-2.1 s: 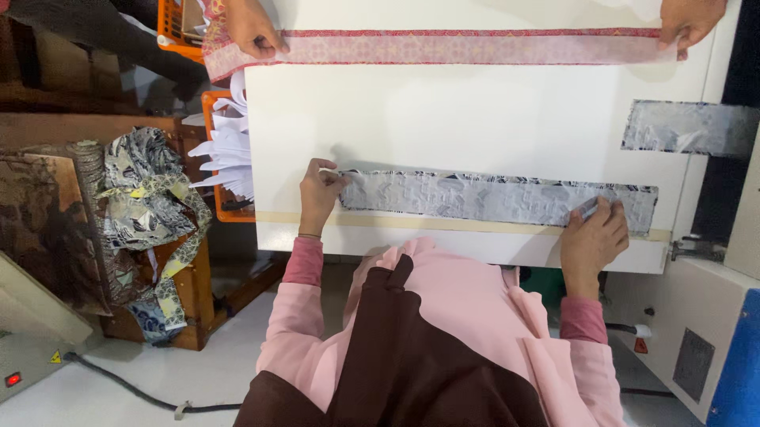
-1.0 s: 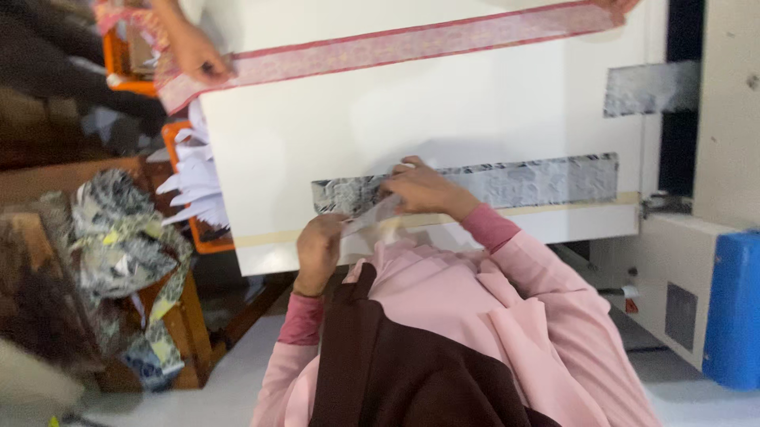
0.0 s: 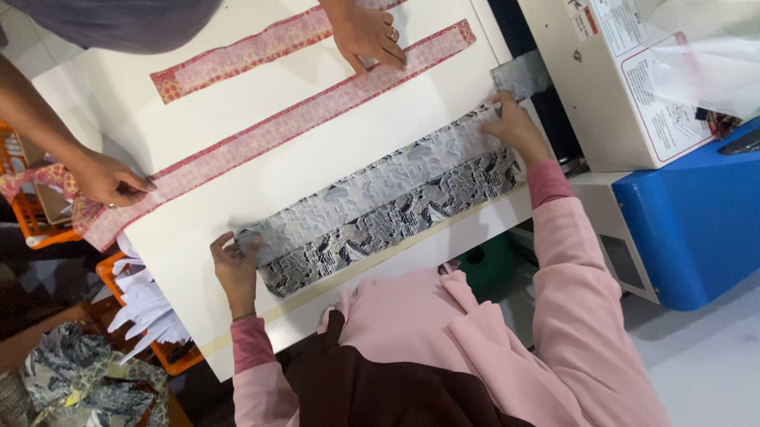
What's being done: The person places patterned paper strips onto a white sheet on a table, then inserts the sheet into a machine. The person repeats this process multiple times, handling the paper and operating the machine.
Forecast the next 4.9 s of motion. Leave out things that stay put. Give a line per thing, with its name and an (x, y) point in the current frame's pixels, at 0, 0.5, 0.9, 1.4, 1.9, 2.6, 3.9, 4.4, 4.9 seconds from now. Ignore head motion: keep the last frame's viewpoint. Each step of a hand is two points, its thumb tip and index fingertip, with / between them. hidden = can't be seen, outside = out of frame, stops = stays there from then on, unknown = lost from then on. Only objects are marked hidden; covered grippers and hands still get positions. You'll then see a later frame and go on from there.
black-and-white patterned strip: (374, 187) (394, 201) (419, 186) (445, 177) (466, 129) stops
translucent white strip: (374, 190) (399, 200) (425, 186) (448, 176) (466, 129) stops
black-and-white patterned strip: (398, 224) (398, 224) (398, 224) (398, 224) (389, 240) (376, 227) (326, 170) stops
left hand: (255, 242)/(233, 237) (274, 261)/(254, 253) (309, 254)/(297, 243) (347, 250)/(338, 231) (339, 252)/(326, 237) (262, 282)/(261, 278) (200, 227)/(185, 217) (241, 184)/(232, 168) (340, 174)/(292, 103)
right hand: (480, 129)/(493, 102) (513, 159)/(532, 135) (476, 155)/(508, 133) (493, 141)/(541, 126) (492, 187)/(497, 175) (491, 176)/(491, 170) unknown

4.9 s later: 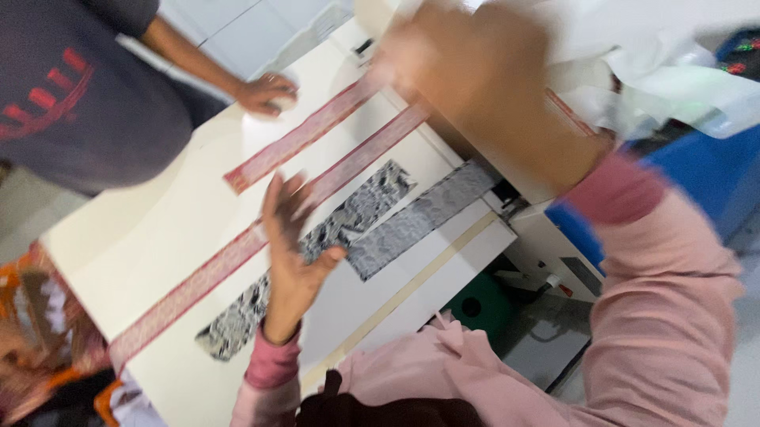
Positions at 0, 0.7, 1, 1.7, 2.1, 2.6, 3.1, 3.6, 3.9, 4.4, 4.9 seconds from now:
translucent white strip: (398, 71) (351, 241) (327, 232) (315, 229) (324, 238) (338, 252) (344, 247) (352, 233) (351, 234) (333, 259) (329, 261)
left hand: (338, 245)/(287, 195) (306, 243)/(310, 233) (274, 276)/(252, 254) (190, 342)/(185, 330) (206, 343)/(196, 337) (241, 342)/(207, 349) (242, 341)/(208, 346) (241, 331)/(206, 338) (244, 331)/(208, 342) (234, 349)/(198, 360) (238, 356)/(222, 361)
right hand: (369, 121)/(374, 87) (366, 211)/(349, 190) (392, 190)/(383, 179) (428, 157)/(420, 152) (422, 148)/(419, 148) (416, 170)/(426, 146) (420, 161)/(430, 136) (425, 154)/(434, 130) (423, 156)/(432, 134) (415, 167)/(427, 145) (397, 191)/(403, 170)

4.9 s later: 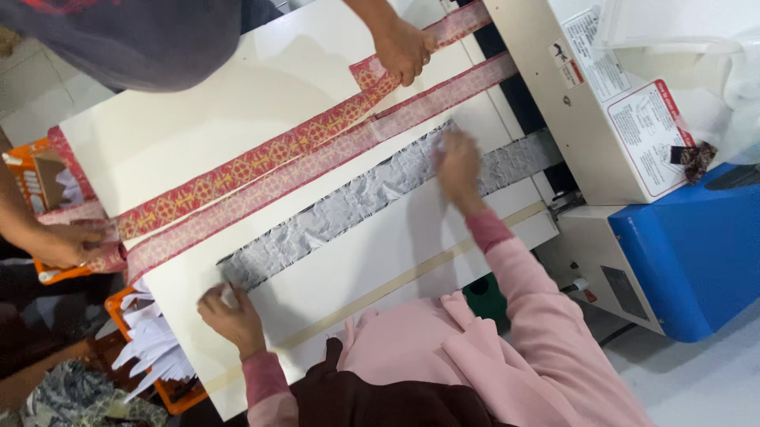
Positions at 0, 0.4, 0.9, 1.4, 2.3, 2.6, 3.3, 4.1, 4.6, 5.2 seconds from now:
black-and-white patterned strip: (344, 208) (380, 189) (419, 166) (432, 159) stops
translucent white strip: (344, 208) (382, 189) (420, 165) (432, 159) stops
bundle of patterned strips: (85, 410) (85, 410) (85, 410) (85, 410) (85, 410) (85, 406) (22, 396) outside (245, 299) (287, 299)
left hand: (241, 281)/(225, 282) (302, 274)/(288, 255) (346, 246)/(332, 224) (329, 232)/(310, 215) (112, 384)/(69, 389) (117, 386)/(93, 387) (119, 386)/(103, 403) (131, 329)/(130, 301) (233, 339)/(227, 324) (285, 327)/(290, 316)
right hand: (432, 153)/(444, 131) (426, 154)/(463, 127) (465, 130)/(510, 107) (437, 148)/(462, 117) (163, 293)/(146, 285) (45, 365)/(37, 353) outside outside (265, 240)/(253, 228) (279, 342)/(277, 307)

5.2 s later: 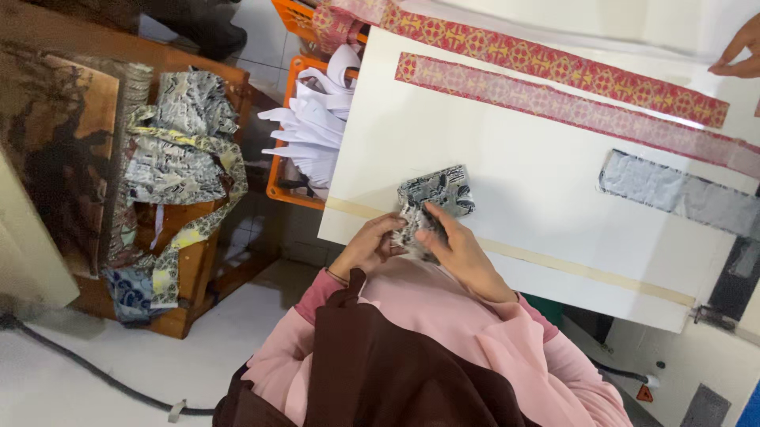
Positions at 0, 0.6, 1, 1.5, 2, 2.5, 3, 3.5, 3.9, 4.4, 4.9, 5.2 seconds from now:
bundle of patterned strips: (432, 204) (440, 203) (438, 203) (481, 180) (495, 170) (488, 149) (488, 128) (481, 131) (487, 132) (489, 150) (494, 151) (495, 149)
left hand: (400, 222)/(407, 217) (429, 220)/(428, 218) (433, 217)/(426, 218) (298, 190)/(293, 174) (259, 133)/(258, 104) (237, 95)/(244, 79) (224, 110)/(223, 112) (211, 128)/(218, 117) (212, 118)/(218, 108) (236, 93)/(232, 77) (238, 91)/(235, 78) (249, 96)/(244, 88)
right hand: (417, 235)/(427, 204) (446, 213)/(442, 214) (443, 221)/(439, 217) (651, 168)/(641, 177) (756, 170)/(740, 183) (695, 220)/(684, 179) (710, 203)/(717, 183) (740, 207)/(743, 191) (749, 198)/outside (744, 180)/(758, 173) (753, 186)/(759, 181) (748, 191)/(754, 186)

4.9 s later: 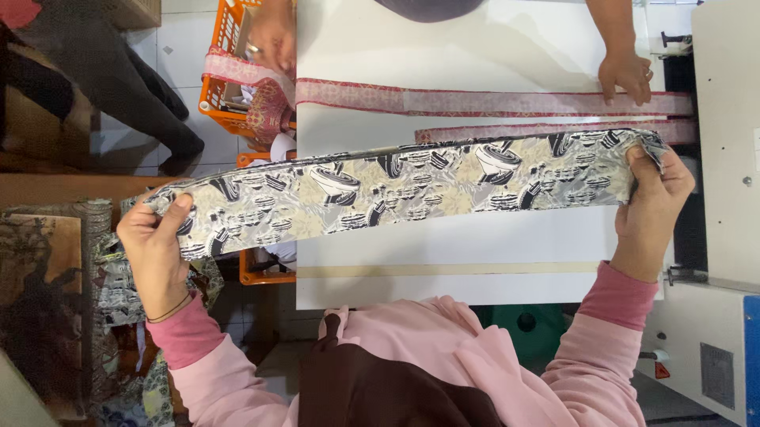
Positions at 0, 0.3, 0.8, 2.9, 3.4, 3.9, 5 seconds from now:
bundle of patterned strips: (404, 186) (410, 184) (420, 181) (463, 168) (460, 220) (426, 249) (442, 246)
left hand: (186, 199)/(181, 188) (197, 200)/(192, 194) (209, 193)/(207, 186) (266, 210)/(261, 209) (272, 223)/(275, 208) (302, 237)/(302, 232) (490, 272)/(492, 259)
right hand: (633, 152)/(636, 147) (635, 157)/(637, 151) (638, 158)/(647, 149) (678, 183)/(675, 182) (623, 220)/(622, 214) (554, 244)/(552, 237) (499, 267)/(496, 269)

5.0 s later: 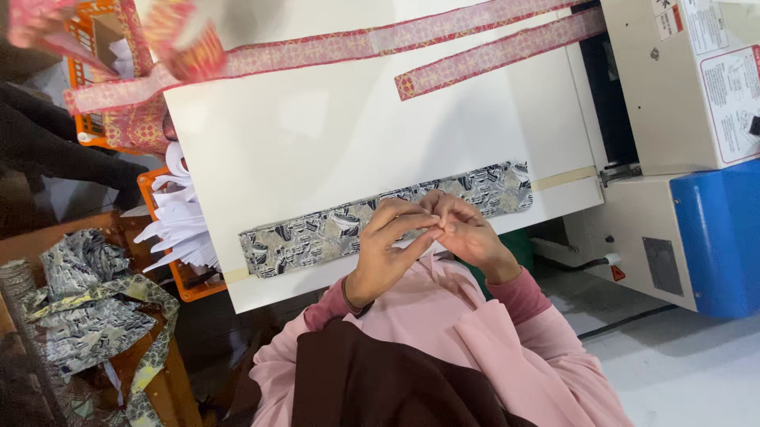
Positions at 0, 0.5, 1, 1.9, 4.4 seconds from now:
left hand: (436, 234)/(432, 219) (431, 234)/(434, 219) (432, 234)/(437, 224) (432, 234)/(436, 224) outside
right hand: (447, 224)/(446, 227) (437, 230)/(443, 226) (437, 234)/(442, 233) (439, 235)/(443, 231) outside

